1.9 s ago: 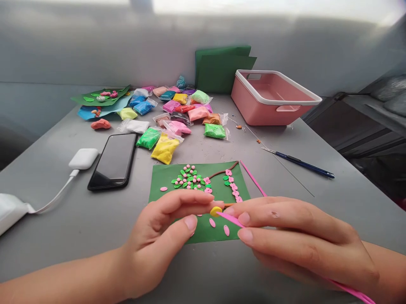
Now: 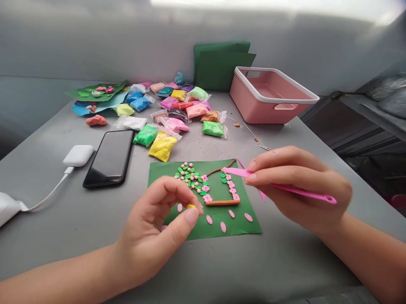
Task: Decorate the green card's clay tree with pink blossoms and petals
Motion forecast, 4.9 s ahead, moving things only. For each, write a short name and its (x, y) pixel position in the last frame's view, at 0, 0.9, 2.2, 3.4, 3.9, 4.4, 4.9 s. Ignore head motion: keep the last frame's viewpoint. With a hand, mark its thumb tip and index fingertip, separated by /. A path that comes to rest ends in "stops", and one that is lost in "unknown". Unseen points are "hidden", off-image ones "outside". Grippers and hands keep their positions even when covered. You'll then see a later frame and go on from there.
pink plastic sculpting tool: (280, 185) (269, 159) (264, 160) (269, 162) (263, 163) stops
small yellow clay piece: (191, 208) (213, 144) (210, 148) hidden (211, 146) (217, 151) (215, 150)
left hand: (194, 206)/(194, 203) (220, 147)/(225, 145) (221, 161)/(217, 157) (220, 151)/(217, 153) (223, 164)/(221, 155) (225, 179)/(227, 162) unknown
right hand: (254, 177)/(246, 188) (259, 156)/(250, 165) (256, 158)/(246, 167) (260, 160)/(252, 170) (254, 162)/(245, 171) stops

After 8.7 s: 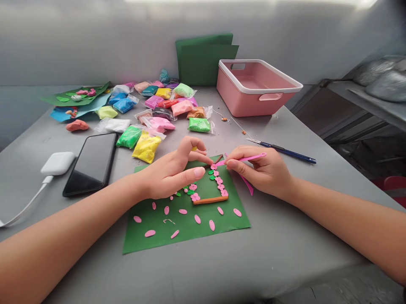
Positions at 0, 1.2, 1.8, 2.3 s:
pink plastic sculpting tool: (240, 160) (257, 157) hidden hidden
left hand: (203, 172)/(205, 155) (188, 134)/(191, 136) (217, 179)/(214, 156) (201, 181)/(192, 156)
right hand: (228, 162)/(224, 167) (241, 155)/(238, 151) (216, 183)/(204, 183) (204, 185)/(199, 188)

